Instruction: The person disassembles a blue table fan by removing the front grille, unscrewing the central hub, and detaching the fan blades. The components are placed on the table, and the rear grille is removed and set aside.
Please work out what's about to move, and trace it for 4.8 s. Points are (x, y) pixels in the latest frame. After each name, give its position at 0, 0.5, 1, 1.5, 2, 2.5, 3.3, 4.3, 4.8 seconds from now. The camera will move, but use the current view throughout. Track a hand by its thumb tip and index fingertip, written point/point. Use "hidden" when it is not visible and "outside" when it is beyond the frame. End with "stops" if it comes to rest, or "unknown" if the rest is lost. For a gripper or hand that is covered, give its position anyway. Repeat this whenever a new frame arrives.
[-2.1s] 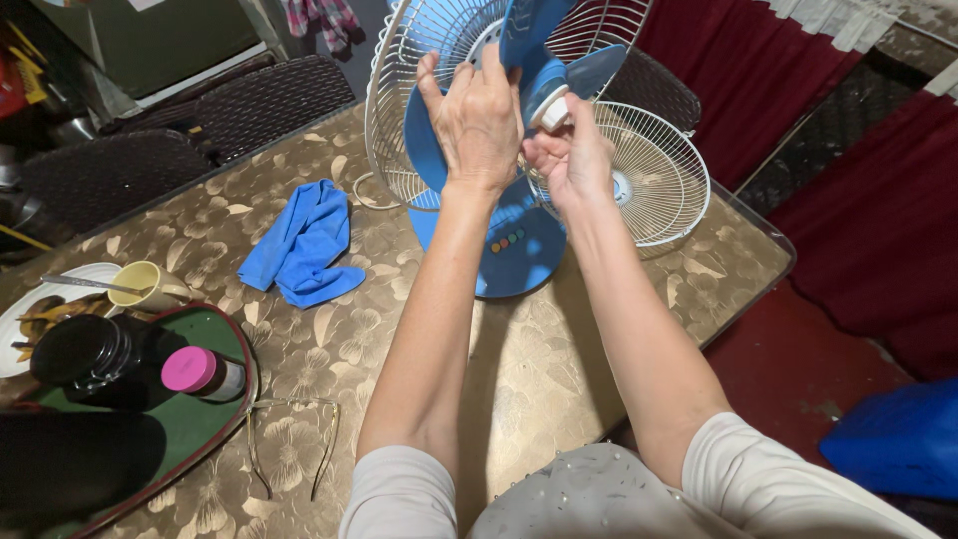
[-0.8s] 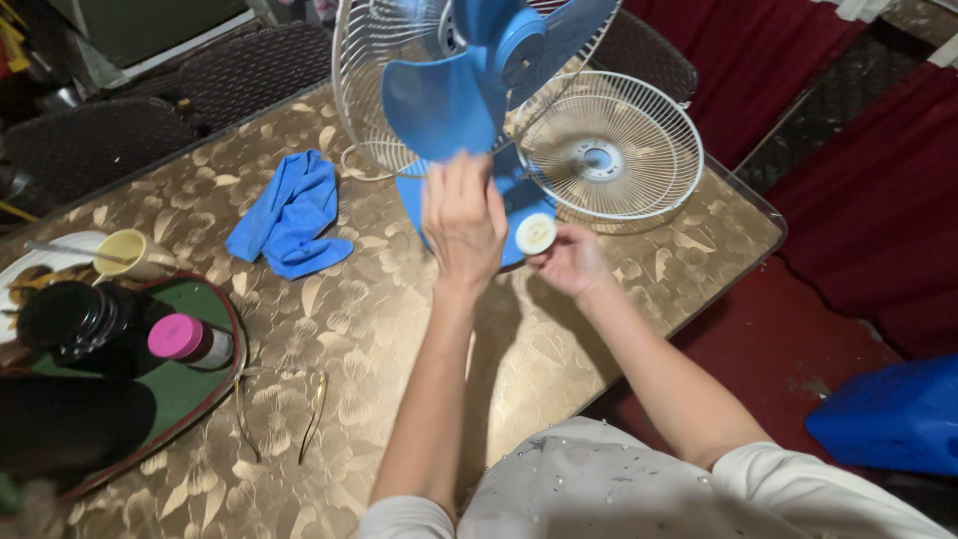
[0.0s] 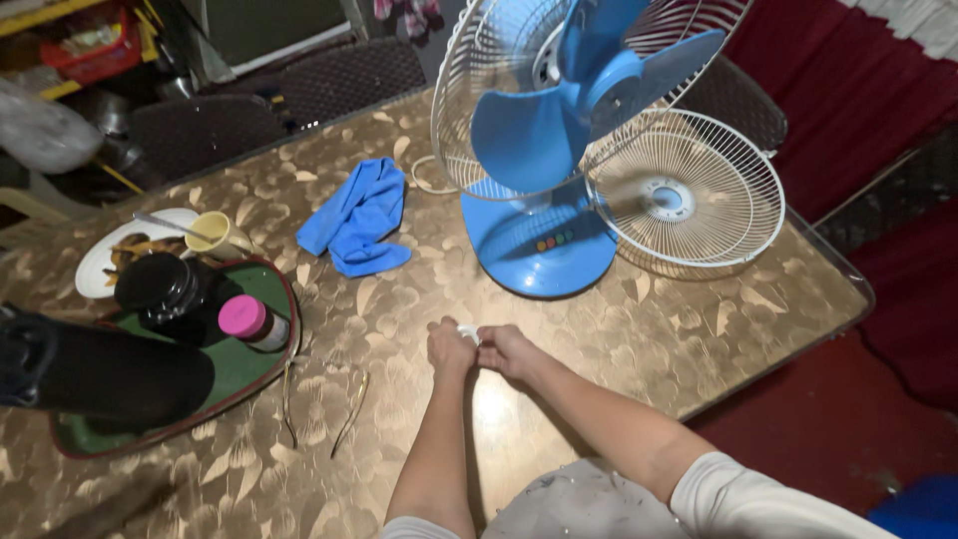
blue three-blade fan propeller: (602, 90) (602, 90) (602, 90) (595, 55) (589, 68) (586, 72) (589, 65) (649, 114) (608, 100)
left hand: (470, 336)/(456, 327) (430, 217)/(426, 217) (410, 58)/(419, 45) outside (501, 66)/(509, 67) (516, 107)/(527, 106) outside outside outside
right hand: (482, 332)/(471, 335) (558, 241)/(556, 239) (604, 101)/(651, 75) (587, 48)/(613, 41) (599, 41)/(592, 48) (589, 50)/(603, 49) (587, 28)/(590, 39) (644, 96)/(662, 80) (610, 76)/(629, 72)

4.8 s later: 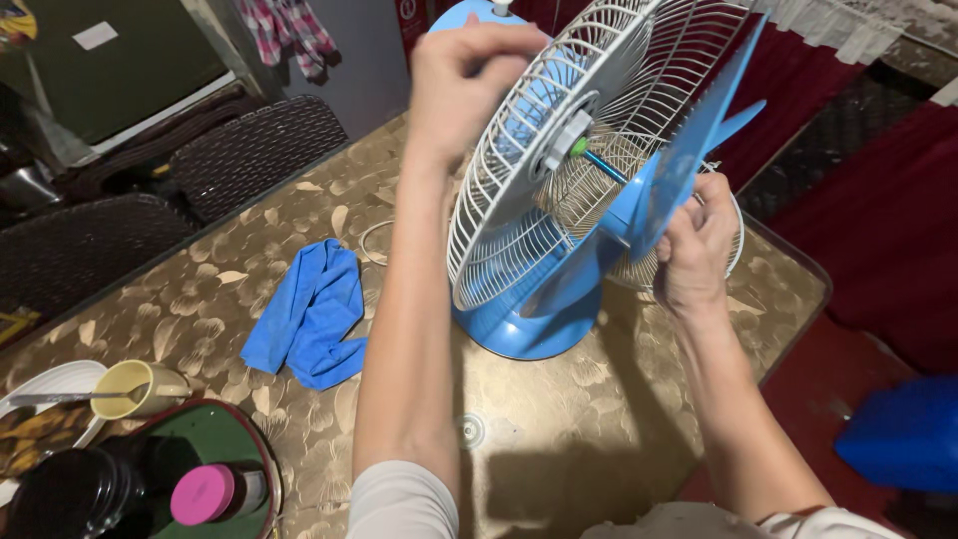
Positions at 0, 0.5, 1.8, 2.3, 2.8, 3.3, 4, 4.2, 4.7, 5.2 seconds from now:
white round blade cap: (470, 430) (470, 430) (470, 430) (415, 476) (351, 516) stops
blue three-blade fan propeller: (644, 210) (678, 247) (610, 500) (541, 504) (481, 511) (455, 480) (449, 471) stops
white plastic grille lock nut: (564, 139) (564, 139) (564, 139) (564, 139) (564, 139) (564, 139) (564, 139) (564, 139) (577, 145) (597, 144)
white wire rear grille with slotted open hub: (561, 139) (561, 139) (561, 139) (561, 139) (561, 139) (561, 139) (561, 139) (561, 139) (584, 148) (593, 148)
left hand: (519, 56)/(535, 35) (690, 307)/(647, 256) (529, 504)/(521, 472) (450, 491)/(442, 475) (434, 515)/(380, 513) (457, 481)/(431, 464) (514, 331)/(502, 298) (628, 303)/(618, 263) (576, 238)/(604, 137) (543, 242)/(622, 115)
right hand: (660, 198)/(675, 186) (680, 243)/(695, 224) (601, 527)/(624, 462) outside/(562, 484) (495, 532)/(495, 489) (487, 489)/(469, 451) (678, 315)/(661, 302) (721, 228)/(710, 211) (601, 175)/(635, 157) (599, 188)/(645, 151)

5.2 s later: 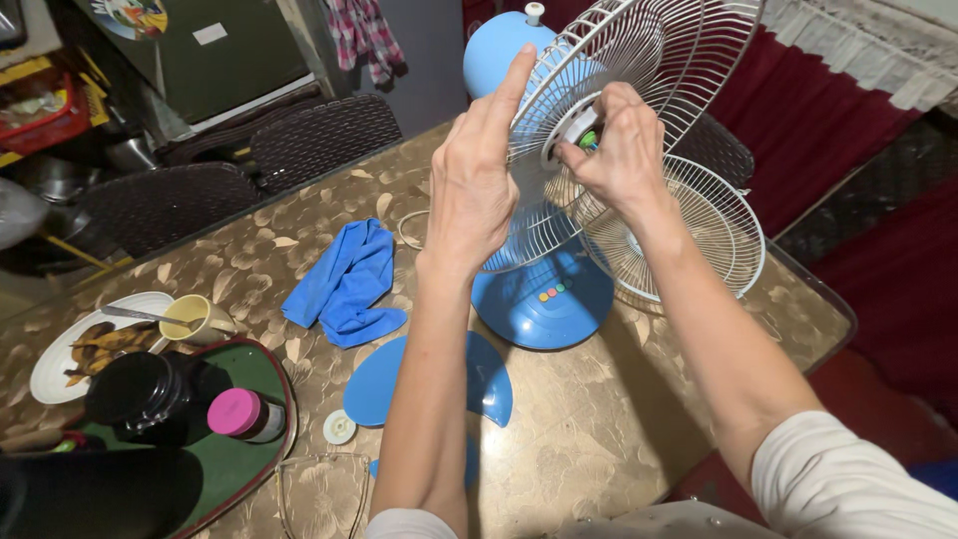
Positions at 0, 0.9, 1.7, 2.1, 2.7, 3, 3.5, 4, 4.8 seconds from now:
white wire rear grille with slotted open hub: (578, 129) (577, 144) (589, 146) (594, 146) (586, 138) stops
left hand: (487, 157)/(523, 48) (483, 163)/(515, 71) (475, 167)/(506, 87) (476, 170)/(482, 72) (568, 154)/(575, 97) (566, 160)/(578, 104) (562, 153)/(575, 101) (574, 143)/(584, 90) (546, 165)/(555, 124)
right hand: (561, 147)/(598, 118) (591, 125)/(586, 134) (587, 128)/(594, 130) (590, 125)/(601, 118) (574, 143)/(600, 135) (580, 146)/(601, 142) (571, 144)/(606, 140) (575, 145)/(596, 126) (588, 138)/(608, 123)

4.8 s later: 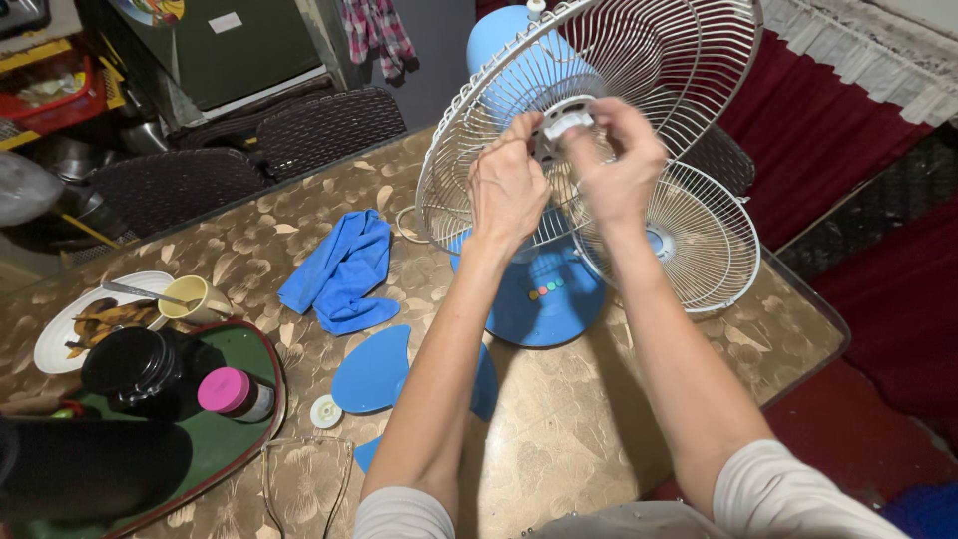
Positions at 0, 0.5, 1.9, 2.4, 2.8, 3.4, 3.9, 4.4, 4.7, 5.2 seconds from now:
left hand: (524, 155)/(535, 115) (524, 158)/(537, 117) (526, 171)/(541, 134) (506, 179)/(523, 139) (505, 175)/(521, 134) (483, 128)/(447, 52) (456, 159)/(455, 80) (456, 156)/(455, 83) stops
right hand: (566, 130)/(586, 116) (552, 142)/(583, 116) (575, 125)/(574, 134) (575, 119)/(589, 128) (558, 138)/(593, 115) (547, 140)/(590, 108) (551, 135)/(581, 121) (601, 106)/(597, 119) (552, 148)/(585, 112) (562, 127)/(584, 118)

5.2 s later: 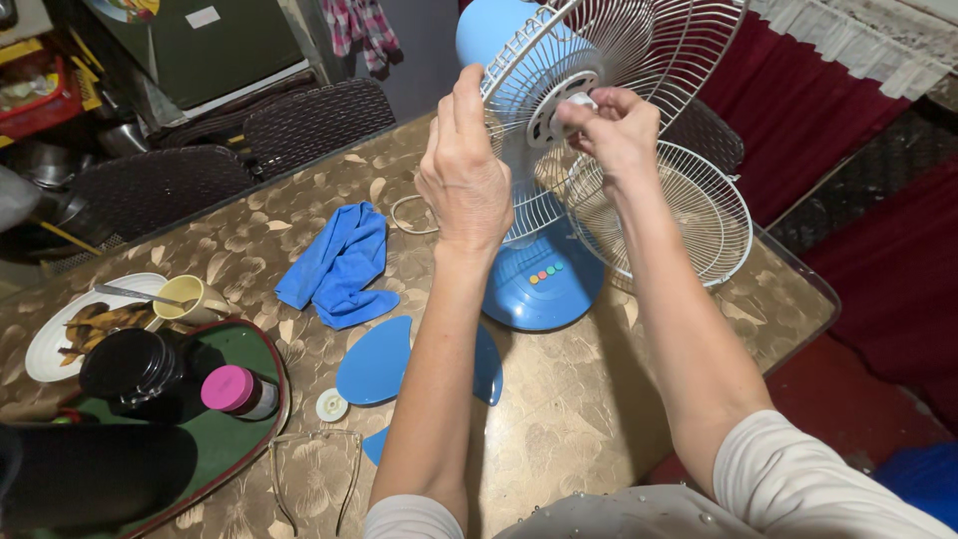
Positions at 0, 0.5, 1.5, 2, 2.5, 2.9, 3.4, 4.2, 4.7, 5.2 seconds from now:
white plastic grille lock nut: (575, 108) (571, 112) (567, 117) (575, 123) (615, 177) (499, 283) (451, 346) (467, 365) stops
left hand: (471, 136)/(471, 64) (471, 138)/(471, 63) (469, 139)/(471, 57) (471, 135)/(470, 55) (458, 139)/(462, 64) (453, 194)/(434, 134) (439, 348)/(440, 332) (456, 273)/(440, 239) (474, 198)/(451, 171) (459, 183)/(456, 160)
right hand: (563, 106)/(582, 97) (591, 88)/(599, 92) (567, 104)/(574, 101) (580, 141)/(586, 109) (592, 189)/(617, 162) (489, 298)/(502, 276) (446, 367)/(462, 351) (500, 289)/(494, 279) (734, 63)/(751, 27) (756, 27)/(743, 25)

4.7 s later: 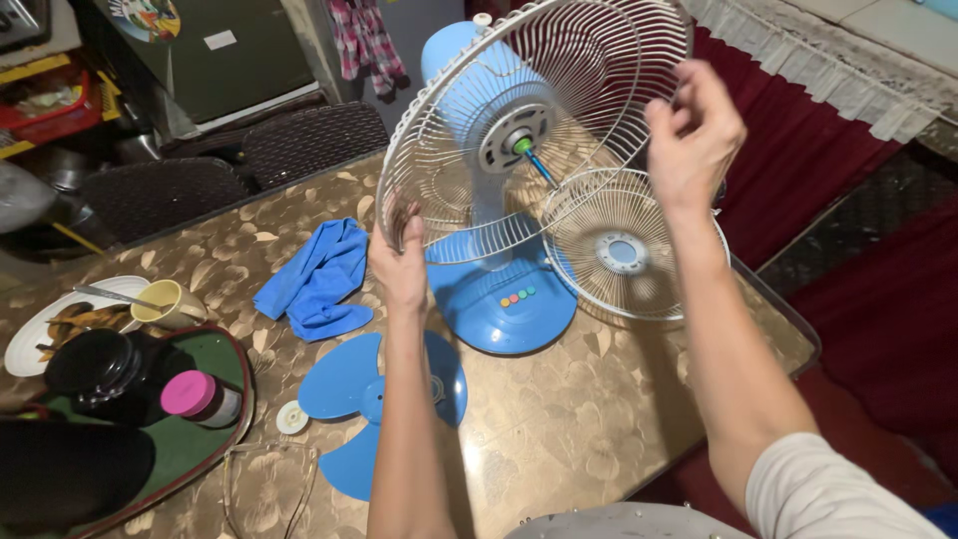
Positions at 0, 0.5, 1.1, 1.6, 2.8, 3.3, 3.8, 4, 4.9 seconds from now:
white wire rear grille with slotted open hub: (516, 138) (517, 140) (521, 141) (551, 156) (656, 280) (664, 310) (648, 252) (641, 250) (628, 289)
left hand: (419, 219)/(400, 192) (403, 203)/(403, 182) (400, 197)/(402, 176) (419, 210)/(421, 190) (528, 298)/(535, 283) (560, 303)/(554, 290) (566, 243)/(567, 233) (558, 238)/(554, 230) (542, 284)/(535, 267)
right hand: (657, 103)/(670, 70) (690, 69)/(679, 67) (692, 71)/(682, 74) (744, 95)/(738, 101) (858, 261)/(863, 269) (823, 278)/(822, 287) (768, 248)/(766, 228) (761, 245)/(754, 227) (749, 295)/(747, 281)

